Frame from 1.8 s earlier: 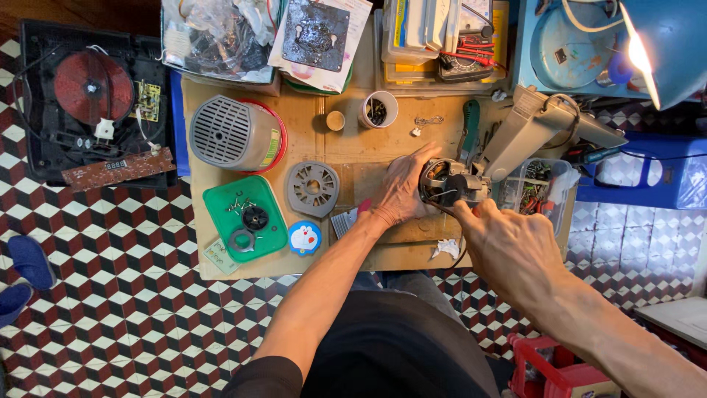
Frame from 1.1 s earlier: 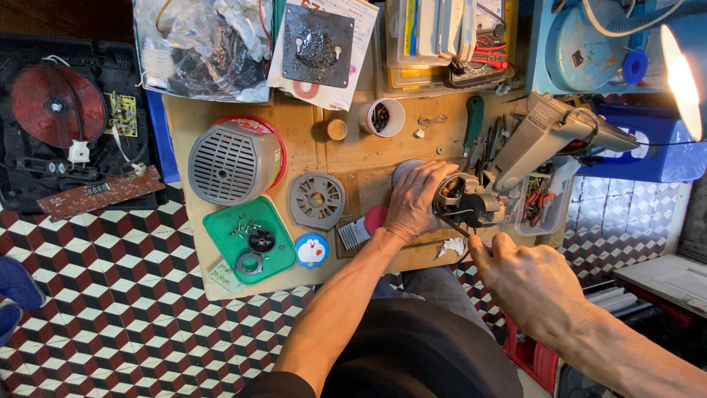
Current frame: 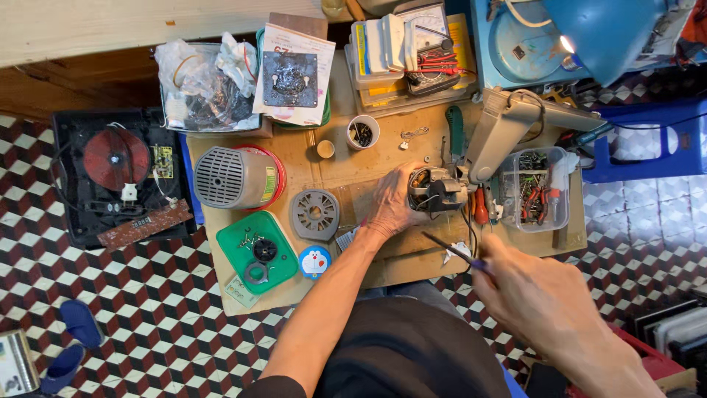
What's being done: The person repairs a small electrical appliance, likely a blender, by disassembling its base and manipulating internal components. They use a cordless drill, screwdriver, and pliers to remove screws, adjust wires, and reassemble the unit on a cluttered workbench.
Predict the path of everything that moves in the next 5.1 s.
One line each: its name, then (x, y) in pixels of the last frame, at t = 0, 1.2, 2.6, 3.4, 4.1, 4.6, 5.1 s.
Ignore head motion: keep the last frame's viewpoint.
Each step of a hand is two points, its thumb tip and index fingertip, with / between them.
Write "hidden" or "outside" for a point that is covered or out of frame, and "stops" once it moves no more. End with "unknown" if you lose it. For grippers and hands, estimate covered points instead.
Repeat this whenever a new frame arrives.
beige stand mixer with exposed motor: (482, 161) (482, 173) (485, 170) (483, 160) (477, 148) (479, 147) (480, 157)
purple-handled screwdriver: (466, 258) (525, 239) (489, 224) (473, 207) (475, 197) (476, 196) (470, 196)
left hand: (426, 213)/(417, 167) (423, 214)/(407, 166) (431, 213)/(413, 166) (406, 181)/(425, 156) (418, 178)/(424, 152) (420, 179)/(425, 149) (407, 180)/(423, 153)
right hand: (477, 274)/(491, 254) (490, 238)/(490, 231) (484, 244)/(478, 230) (508, 206)/(516, 204) (500, 198)/(522, 205) (493, 195)/(514, 202) (487, 213)/(493, 210)

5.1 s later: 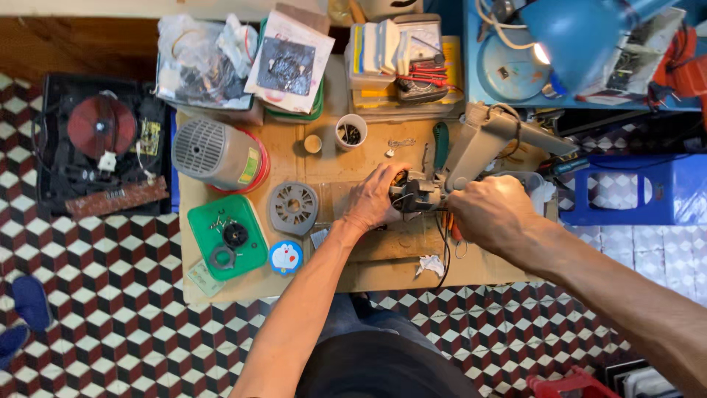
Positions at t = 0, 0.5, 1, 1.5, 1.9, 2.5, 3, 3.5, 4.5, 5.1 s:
beige stand mixer with exposed motor: (461, 171) (463, 176) (454, 163) (444, 157) (437, 161) (456, 170) (468, 199) (460, 227) (454, 224) (449, 229)
purple-handled screwdriver: (444, 200) (540, 251) (505, 210) stops
left hand: (390, 188)/(407, 162) (394, 197)/(405, 164) (360, 216)/(329, 175) (381, 203)/(375, 205) (359, 197)/(351, 196) (392, 152)/(377, 146) (419, 183)/(414, 166) (418, 203)/(421, 178) (423, 200)/(423, 184) (417, 204)/(420, 188)
right hand: (461, 223)/(467, 222) (539, 260)/(548, 264) (452, 212)/(465, 176) (505, 126)/(519, 107) (471, 132)/(474, 102) (483, 184)/(513, 121) (482, 220)/(521, 172) (473, 268)/(485, 212) (463, 279)/(477, 221) (458, 284)/(470, 231)

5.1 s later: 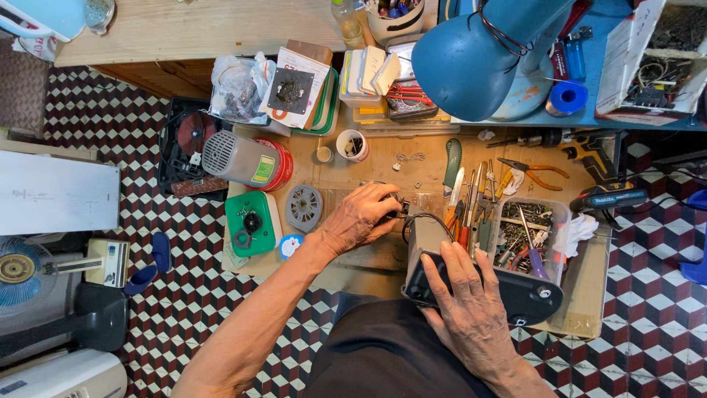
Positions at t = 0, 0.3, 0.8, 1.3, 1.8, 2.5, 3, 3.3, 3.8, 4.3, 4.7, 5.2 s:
beige stand mixer with exposed motor: (431, 254) (429, 256) (425, 257) (426, 258) (418, 224) stops
left hand: (392, 223)/(395, 208) (393, 221)/(396, 205) (394, 220)/(401, 191) (395, 220)/(399, 182) (396, 219)/(381, 177) (366, 212)/(339, 182) (261, 245)/(258, 242) (264, 241)/(261, 231) (267, 244)/(265, 239) (259, 244)/(263, 247) (254, 244)/(260, 244) (260, 235)/(267, 228)
right hand: (421, 314)/(426, 259) (419, 317)/(419, 265) (416, 320)/(417, 266) (454, 276)/(466, 239) (453, 262)/(467, 224) (416, 245)/(423, 203) (275, 297)/(279, 283) (271, 247)/(277, 242) (271, 235)/(272, 225) (273, 234)/(273, 228) (272, 231)/(274, 226) (269, 228)/(269, 227)

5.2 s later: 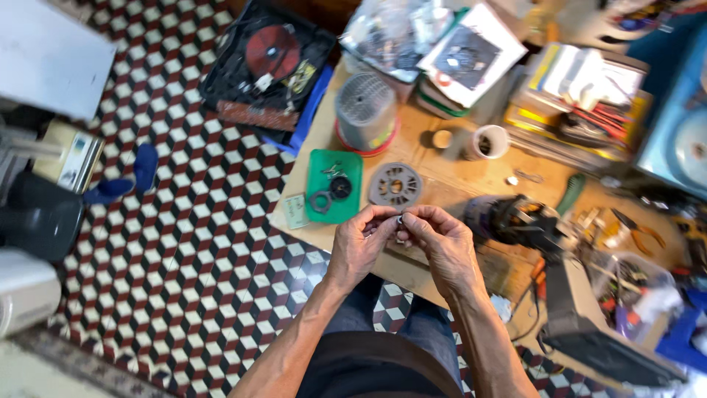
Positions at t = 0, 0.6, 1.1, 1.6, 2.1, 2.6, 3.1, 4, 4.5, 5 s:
small screw with washer: (399, 221) (550, 284) (587, 284) (529, 245) (504, 228) (555, 255) (510, 252) (587, 285) (450, 244) hidden
left hand: (395, 221)/(397, 215) (534, 285)/(540, 277) (574, 296)/(586, 278) (514, 254)/(523, 245) (487, 232)/(506, 234) (537, 259)/(546, 282) (497, 253)/(517, 252) (585, 307)/(589, 280) (445, 261)/(449, 244) (327, 184)/(326, 178)
right hand: (410, 218)/(403, 215) (567, 295)/(557, 282) (599, 285)/(588, 274) (546, 256)/(539, 247) (496, 244)/(507, 237) (542, 266)/(553, 257) (506, 267)/(518, 250) (591, 295)/(579, 281) (464, 245)/(456, 242) (365, 213)/(361, 212)

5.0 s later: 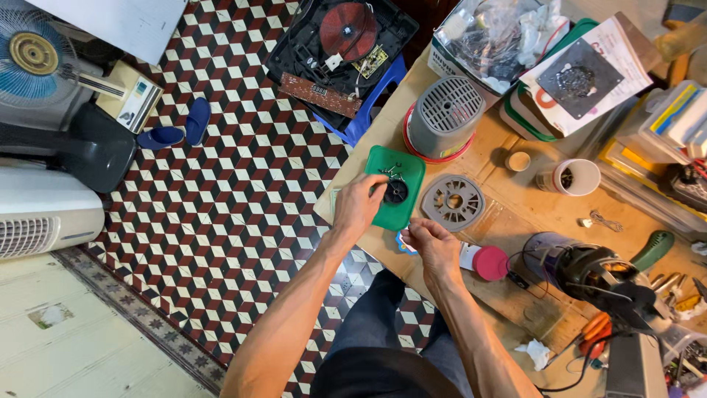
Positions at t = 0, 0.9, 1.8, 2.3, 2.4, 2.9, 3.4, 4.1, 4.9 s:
small screw with washer: hidden hidden (451, 230) (456, 236) (453, 237) hidden hidden (446, 249) outside
left hand: (384, 186)/(384, 179) (402, 182)/(398, 177) (439, 223)/(444, 238) (446, 233)/(452, 236) (444, 237)/(447, 236) (386, 192)/(384, 189) (374, 193)/(374, 187) (437, 257)/(442, 245) outside
right hand: (415, 224)/(411, 221) (395, 222)/(398, 217) (464, 238)/(455, 231) (469, 237)/(458, 234) (462, 237)/(451, 237) (409, 248)/(410, 248) (394, 220)/(403, 214) (456, 255)/(446, 252) outside

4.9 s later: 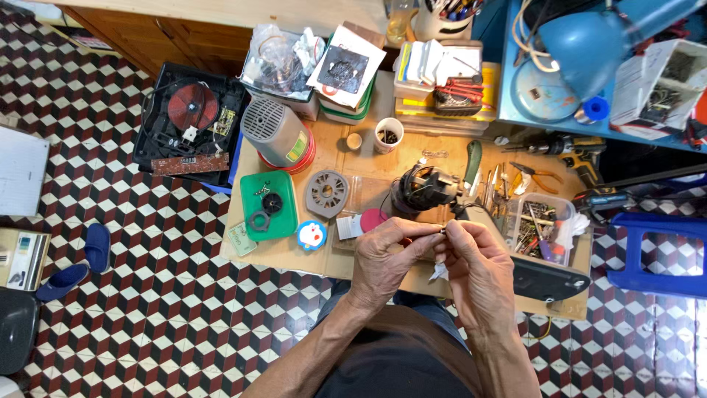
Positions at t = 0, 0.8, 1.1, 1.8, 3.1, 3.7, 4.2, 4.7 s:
beige stand mixer with exposed motor: (470, 217) (470, 217) (470, 217) (470, 217) (464, 240) stops
small screw with washer: (444, 229) (482, 218) (475, 226) (504, 218) (432, 206) stops
left hand: (433, 241)/(435, 226) (474, 232)/(472, 222) (470, 237)/(462, 224) (513, 234)/(513, 218) (440, 212)/(426, 175) stops
right hand: (460, 230)/(453, 226) (488, 225)/(484, 209) (479, 231)/(476, 216) (510, 223)/(501, 217) (438, 203)/(438, 201) stops

